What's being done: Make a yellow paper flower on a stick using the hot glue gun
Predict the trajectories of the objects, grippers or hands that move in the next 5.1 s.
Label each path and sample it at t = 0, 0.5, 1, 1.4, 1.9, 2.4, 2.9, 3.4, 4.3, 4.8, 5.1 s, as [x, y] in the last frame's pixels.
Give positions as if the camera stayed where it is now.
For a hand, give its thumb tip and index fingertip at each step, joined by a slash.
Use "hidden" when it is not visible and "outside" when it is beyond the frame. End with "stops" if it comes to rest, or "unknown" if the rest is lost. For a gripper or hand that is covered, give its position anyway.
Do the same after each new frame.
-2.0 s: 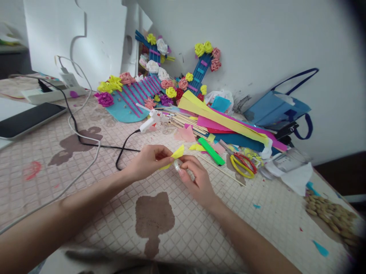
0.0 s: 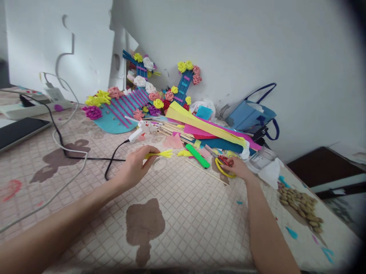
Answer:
yellow folded paper flower: [158, 155] [156, 153] [155, 154] [156, 153] [157, 154] [156, 156] [151, 151] [145, 147] [141, 151] stops
small clear spool: [160, 163] [160, 163] [160, 163] [160, 163] [160, 163] [160, 163] [160, 163] [160, 163] [160, 156] [166, 158] [166, 159]
scissors with red and yellow handles: [222, 162] [226, 156] [200, 175] [190, 171] [187, 168] [186, 167] [192, 168] [188, 178] [194, 176] stops
left hand: [156, 156]/[159, 154] [156, 155]/[159, 152] [153, 156]/[159, 152] [151, 155]/[159, 148] [152, 155]/[161, 148] [153, 159]/[161, 150] [150, 155]/[155, 150] [144, 151]/[144, 152] [158, 160]/[157, 157] [163, 162]/[167, 156] [164, 160]/[167, 156]
right hand: [220, 165]/[228, 164] [221, 163]/[225, 151] [198, 181]/[199, 167] [190, 175]/[192, 163] [189, 173]/[194, 161] [192, 171]/[195, 159] [196, 172]/[201, 165] [183, 165]/[186, 164] [166, 157]/[166, 155] [171, 163]/[172, 161] [171, 165]/[170, 162]

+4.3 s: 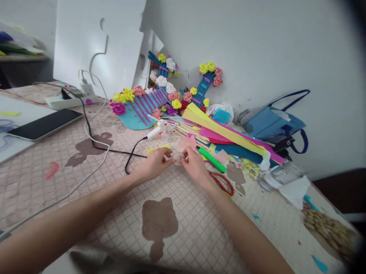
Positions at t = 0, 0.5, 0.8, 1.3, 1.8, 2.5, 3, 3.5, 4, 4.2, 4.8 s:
yellow folded paper flower: [158, 149] [158, 149] [158, 149] [158, 149] [158, 149] [158, 149] [158, 149] [158, 149] [160, 147] [162, 145] [175, 161]
small clear spool: [177, 156] [186, 160] [187, 161] [181, 165] [182, 164] [181, 161] [203, 149] [224, 156] [223, 156] [223, 156] hidden
scissors with red and yellow handles: [217, 181] [217, 181] [217, 181] [217, 181] [217, 181] [217, 181] [217, 181] [217, 181] [217, 180] [217, 178] [233, 170]
left hand: [175, 160]/[173, 157] [181, 163]/[184, 157] [183, 161]/[185, 157] [181, 160]/[182, 162] [181, 159]/[180, 160] [180, 157]/[176, 160] [178, 154]/[174, 149] [158, 144]/[156, 142] [159, 150]/[160, 149] [163, 148]/[161, 147] [177, 162]/[176, 162]
right hand: [182, 158]/[182, 156] [189, 165]/[190, 163] [188, 167]/[188, 164] [181, 169]/[183, 167] [182, 168]/[184, 169] [182, 167]/[181, 167] [204, 155]/[204, 152] [227, 157]/[225, 160] [213, 188]/[221, 184] [215, 185]/[222, 183] [233, 171]/[238, 170]

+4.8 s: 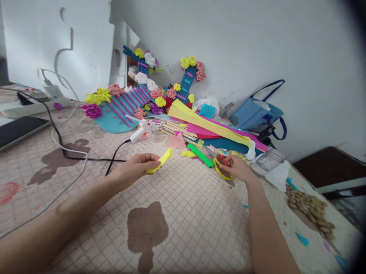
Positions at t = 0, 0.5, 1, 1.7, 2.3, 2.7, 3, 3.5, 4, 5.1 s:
yellow folded paper flower: [160, 163] [168, 171] [173, 174] [169, 178] [169, 178] [170, 177] [169, 176] [172, 174] [171, 173] [171, 177]
left hand: [162, 163]/[161, 164] [168, 169]/[164, 171] [172, 175]/[173, 175] [174, 175]/[168, 182] [173, 170]/[171, 178] [172, 176]/[166, 181] [171, 181]/[167, 182] [173, 177]/[166, 182] [169, 172]/[169, 178] [169, 178]/[167, 179]
right hand: [221, 165]/[226, 163] [178, 177]/[179, 155] [175, 173]/[176, 169] [174, 176]/[172, 169] [174, 176]/[173, 173] [176, 173]/[174, 171] [176, 171]/[175, 171] [176, 172]/[175, 169] [179, 166]/[177, 165] [174, 175]/[169, 171]

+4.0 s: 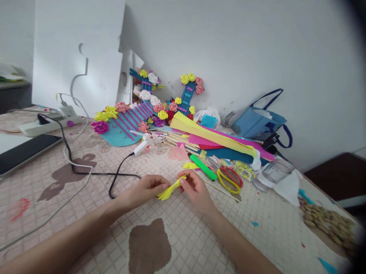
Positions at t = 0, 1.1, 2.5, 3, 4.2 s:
yellow folded paper flower: [173, 187] [174, 191] [167, 193] stops
left hand: [171, 187]/[171, 192] [171, 192]/[170, 193] [163, 187]/[165, 188] [165, 186]/[166, 191] [165, 188]/[166, 192]
right hand: [181, 180]/[179, 178] [176, 189]/[172, 185] [170, 201]/[166, 183] [176, 198]/[167, 182] [172, 193]/[171, 195]

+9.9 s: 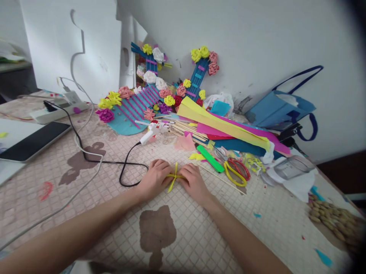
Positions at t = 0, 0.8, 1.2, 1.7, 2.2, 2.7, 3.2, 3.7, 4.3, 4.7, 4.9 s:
thin wooden stick: [223, 180] [223, 180] [223, 180] [223, 180] [223, 180] [223, 180] [223, 180] [221, 177] [215, 177] [200, 174] [202, 174]
right hand: [177, 178]/[178, 181] [179, 180]/[177, 180] [178, 181]/[179, 185] [177, 183]/[177, 183] [177, 181]/[177, 184] [176, 184]/[177, 184] [177, 181]/[177, 184] [210, 169]/[209, 170] [204, 169]/[201, 170] [192, 170]/[191, 170] [192, 170]/[191, 170]

